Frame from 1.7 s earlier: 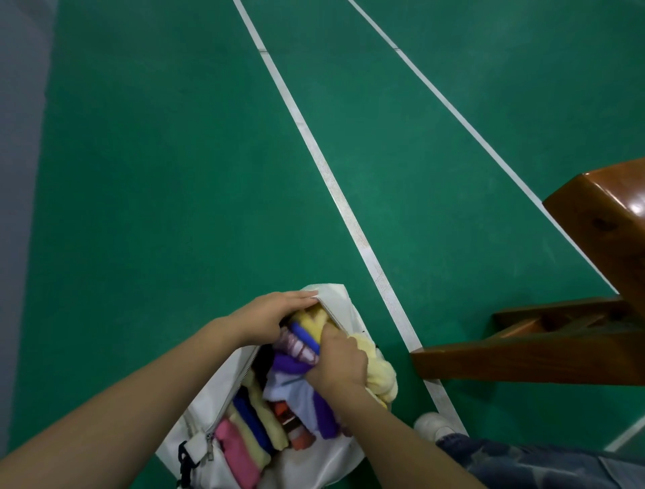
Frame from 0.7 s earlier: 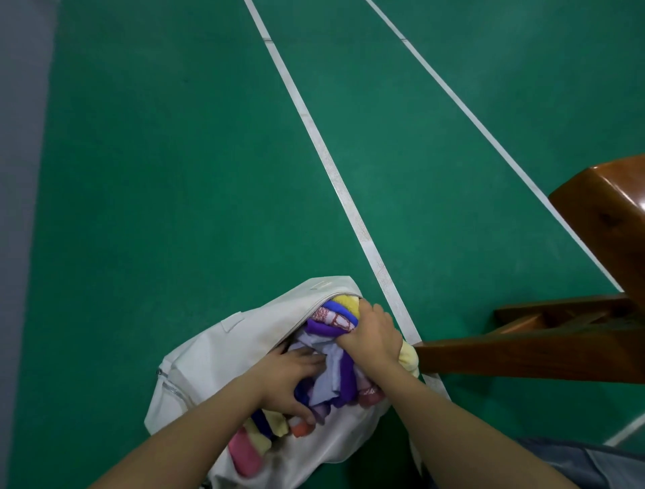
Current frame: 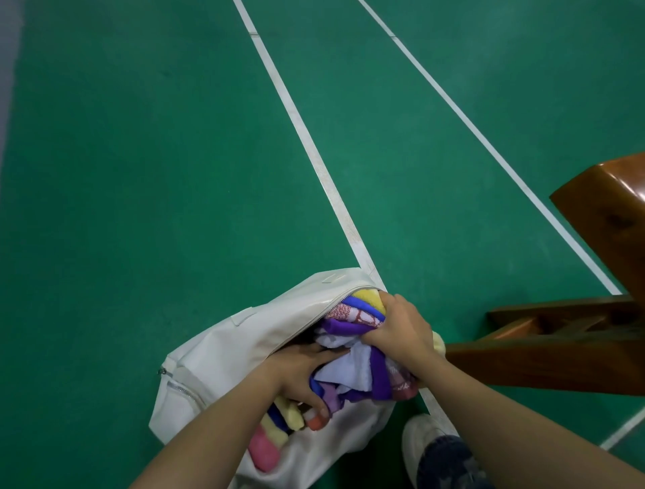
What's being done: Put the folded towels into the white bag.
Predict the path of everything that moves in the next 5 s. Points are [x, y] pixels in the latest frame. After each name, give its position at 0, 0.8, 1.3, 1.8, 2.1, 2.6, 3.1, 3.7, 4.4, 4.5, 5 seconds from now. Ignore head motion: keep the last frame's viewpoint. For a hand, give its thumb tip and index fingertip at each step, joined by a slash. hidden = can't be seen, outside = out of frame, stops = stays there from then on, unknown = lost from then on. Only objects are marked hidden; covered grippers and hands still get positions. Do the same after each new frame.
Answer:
stack of folded yellow, blue and purple towels: [371, 343] [377, 336] [351, 336] [348, 346] [328, 328] [346, 338] stops
left hand: [332, 409]/[351, 347] [343, 416]/[359, 340] [321, 423]/[330, 340] [315, 445]/[328, 365] [308, 452]/[327, 377] [352, 391]/[354, 326] [352, 385]/[341, 337] [349, 377]/[338, 338] [346, 368]/[338, 330] [345, 369]/[338, 330] [342, 372]/[337, 331]
right hand: [360, 332]/[371, 300] [365, 333]/[375, 304] [342, 327]/[360, 303] [335, 349]/[356, 308] [310, 329]/[337, 313] [365, 312]/[347, 323] [360, 327]/[345, 338] [369, 322]/[357, 332] [362, 348]/[355, 340] [358, 352]/[354, 337] [371, 383]/[351, 335]

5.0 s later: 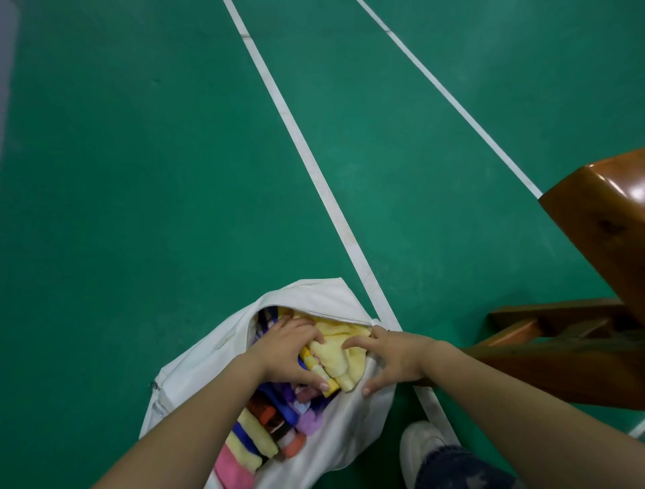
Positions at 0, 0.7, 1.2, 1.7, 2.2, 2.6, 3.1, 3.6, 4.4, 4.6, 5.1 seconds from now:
stack of folded yellow, blue and purple towels: [319, 355] [325, 375] [313, 399] stops
white zippered duffel bag: [270, 385] [278, 390] [274, 394] [275, 400] [281, 395] [283, 398] [285, 423] [276, 412] [286, 402] [288, 402] [284, 407]
left hand: [328, 385]/[326, 341] [333, 406]/[332, 352] outside/[327, 444] outside outside/[217, 475] outside/[187, 488] outside/[149, 481] [148, 474]/[143, 428] [156, 442]/[148, 442] [155, 442]/[154, 436] [141, 457]/[146, 446]
right hand: [360, 394]/[341, 344] [396, 380]/[375, 359] [397, 382]/[379, 380] [424, 392]/[386, 370] [406, 346]/[384, 338] [423, 351]/[403, 340] [452, 398]/[420, 371] [300, 392]/[285, 377] [150, 455]/[146, 441] [143, 463]/[145, 433] [146, 436]/[153, 433]

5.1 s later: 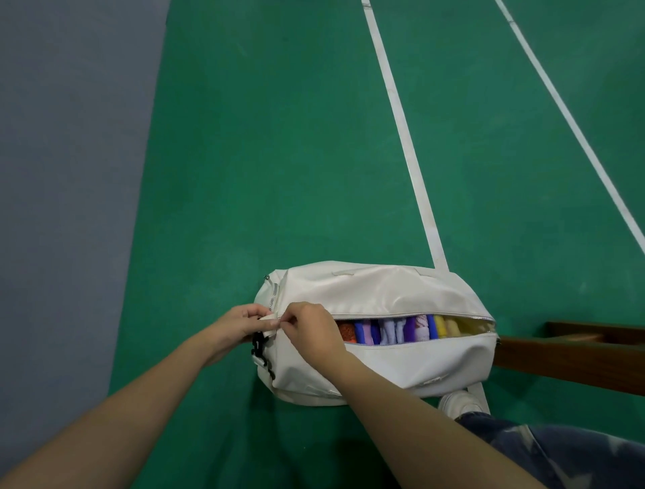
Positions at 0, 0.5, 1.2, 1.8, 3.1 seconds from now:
white zippered duffel bag: [373, 333] [371, 332] [365, 329] [369, 328] [361, 327]
left hand: [285, 327]/[277, 325] [278, 319]/[269, 317] [258, 305]/[244, 307] [343, 308]/[344, 287] [419, 302]/[412, 301]
right hand: [283, 317]/[283, 318] [304, 317]/[309, 320] [393, 306]/[397, 308] [448, 309]/[452, 311] [500, 316]/[508, 324]

